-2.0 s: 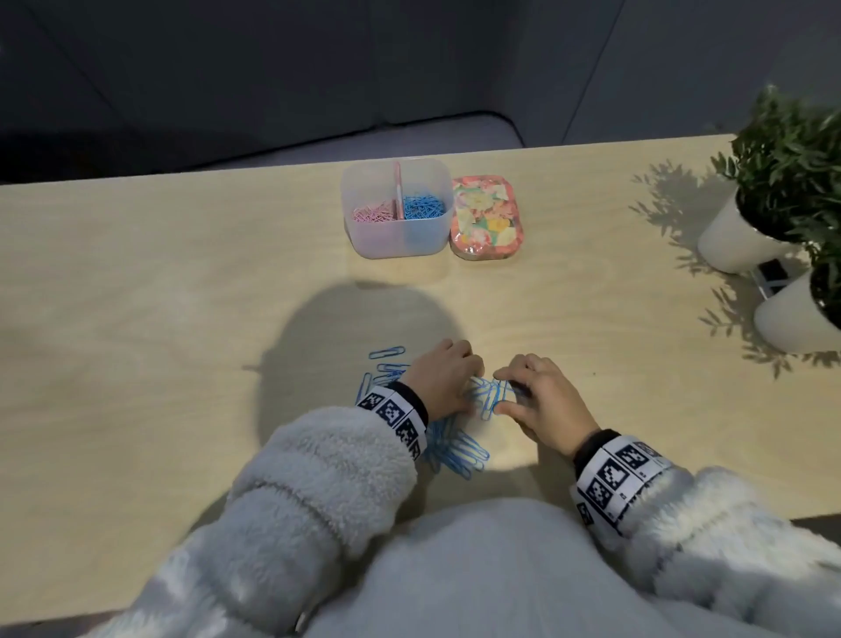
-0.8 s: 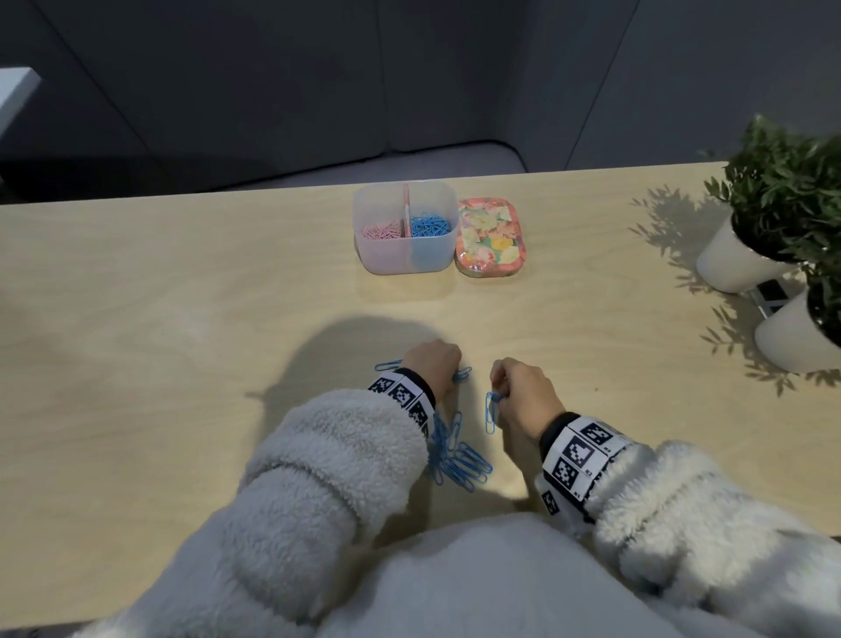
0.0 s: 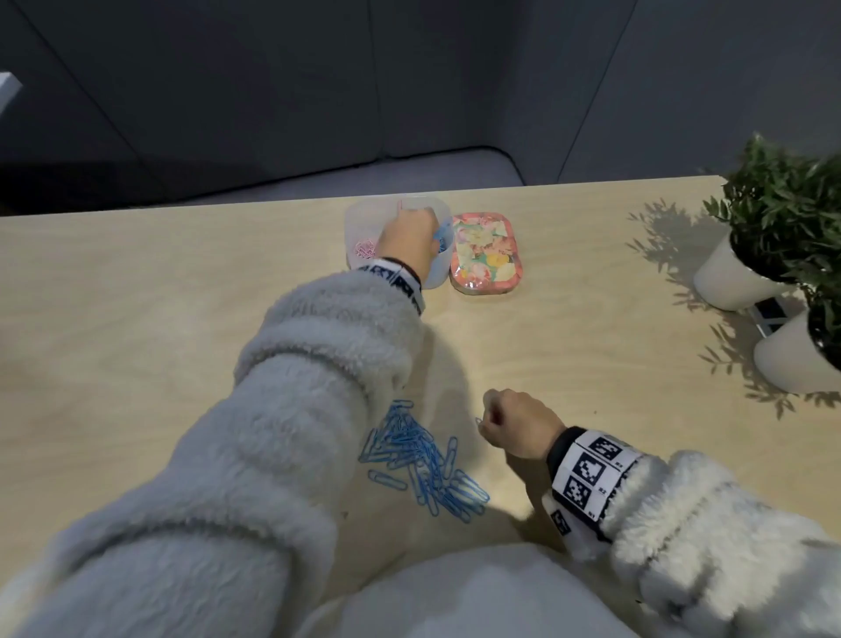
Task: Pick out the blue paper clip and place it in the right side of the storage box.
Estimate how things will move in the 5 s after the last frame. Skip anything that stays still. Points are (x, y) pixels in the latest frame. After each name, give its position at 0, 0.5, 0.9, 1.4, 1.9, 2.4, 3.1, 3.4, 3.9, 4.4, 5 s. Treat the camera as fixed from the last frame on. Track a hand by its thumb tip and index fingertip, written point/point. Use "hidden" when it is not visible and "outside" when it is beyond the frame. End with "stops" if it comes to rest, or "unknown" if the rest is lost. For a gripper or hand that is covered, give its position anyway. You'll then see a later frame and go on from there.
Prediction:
bunch of blue paper clips: (481, 422) (433, 211) hidden hidden hidden hidden hidden hidden hidden hidden hidden
bunch of blue paper clips: hidden hidden hidden (368, 430) (384, 420) (399, 339) hidden hidden hidden hidden hidden
bunch of blue paper clips: hidden hidden hidden (389, 417) (416, 365) hidden hidden hidden hidden hidden hidden
bunch of blue paper clips: hidden hidden hidden hidden hidden (374, 426) (374, 426) (385, 421) (408, 411) (404, 385) hidden
bunch of blue paper clips: hidden hidden hidden hidden hidden (445, 400) (445, 400) (430, 416) (440, 399) (443, 219) hidden
left hand: (427, 236)/(426, 231) (389, 284)/(393, 277) (375, 479)/(346, 412) (377, 447)/(363, 417) (372, 423)/(372, 411) (391, 343)/(390, 334) (385, 407)/(381, 379) (378, 430)/(376, 410) (400, 405)/(399, 398) (398, 386)/(399, 383) (430, 224)/(425, 239)
right hand: (479, 421)/(494, 425) (430, 213)/(427, 214) (382, 335)/(383, 321) (386, 417)/(381, 405) (420, 371)/(421, 375) (440, 223)/(426, 231) (439, 413)/(458, 403) (422, 442)/(422, 402) (448, 394)/(440, 395) (431, 213)/(433, 209) (484, 267)/(469, 271)

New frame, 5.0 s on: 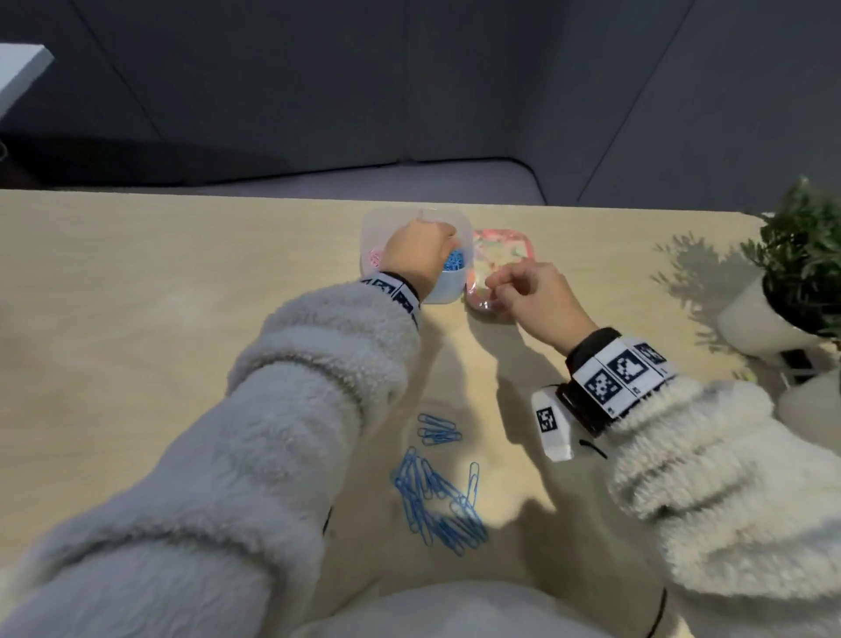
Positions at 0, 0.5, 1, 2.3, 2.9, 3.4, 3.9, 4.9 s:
bunch of blue paper clips: hidden (416, 477) (435, 445) hidden hidden hidden hidden hidden
bunch of blue paper clips: hidden (451, 523) (453, 473) hidden hidden hidden hidden hidden
bunch of blue paper clips: hidden hidden hidden (393, 443) (393, 443) (411, 441) (407, 416) (384, 406)
bunch of blue paper clips: hidden hidden (478, 522) (478, 522) (478, 522) (477, 495) (470, 469) (455, 415)
left hand: (450, 240)/(443, 254) (413, 525)/(431, 402) (436, 466)/(439, 427) (431, 296)/(434, 292) (440, 371)/(437, 352) (410, 450)/(407, 434) (400, 412)/(405, 404) (384, 397)/(377, 393)
right hand: (503, 290)/(486, 292) (452, 545)/(480, 475) (468, 478)/(459, 463) (463, 233)/(451, 233) (496, 465)/(516, 460) (483, 500)/(486, 493) (479, 421)/(486, 425) (444, 421)/(438, 428)

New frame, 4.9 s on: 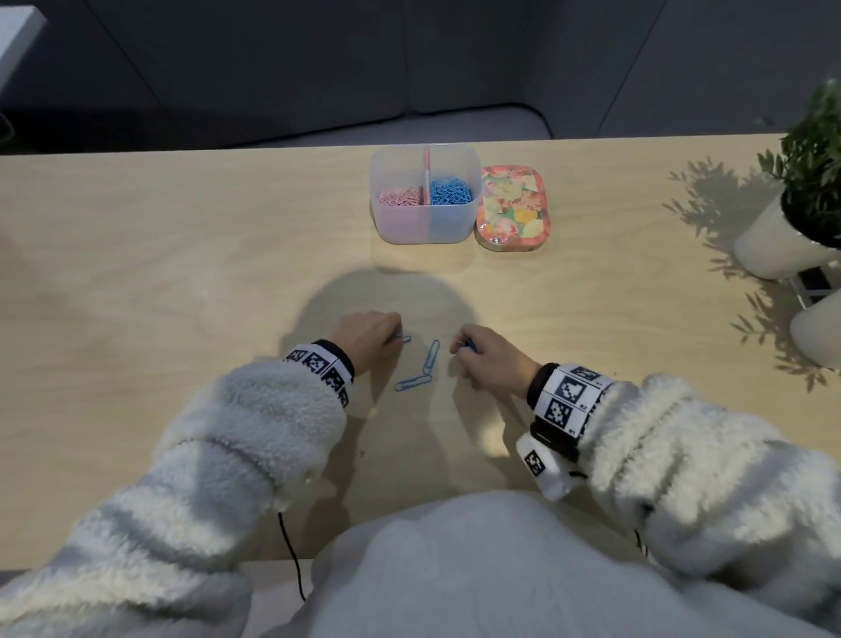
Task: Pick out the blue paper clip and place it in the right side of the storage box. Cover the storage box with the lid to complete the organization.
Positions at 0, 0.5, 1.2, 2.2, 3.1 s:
translucent two-compartment storage box: (426, 195) (426, 195) (426, 195) (426, 194) (429, 252)
pink floral lid: (513, 208) (513, 208) (513, 208) (510, 200) (426, 210)
bunch of blue paper clips: (401, 339) (396, 332) (434, 342) hidden hidden
bunch of blue paper clips: (469, 345) (436, 400) (467, 175) hidden hidden
left hand: (400, 331)/(393, 330) (396, 333)/(392, 328) (435, 344)/(423, 344) (380, 167)/(371, 151) (366, 191)/(375, 196)
right hand: (458, 349)/(453, 356) (437, 401)/(448, 404) (460, 153)/(455, 153) (513, 228)/(543, 236) (448, 178)/(463, 185)

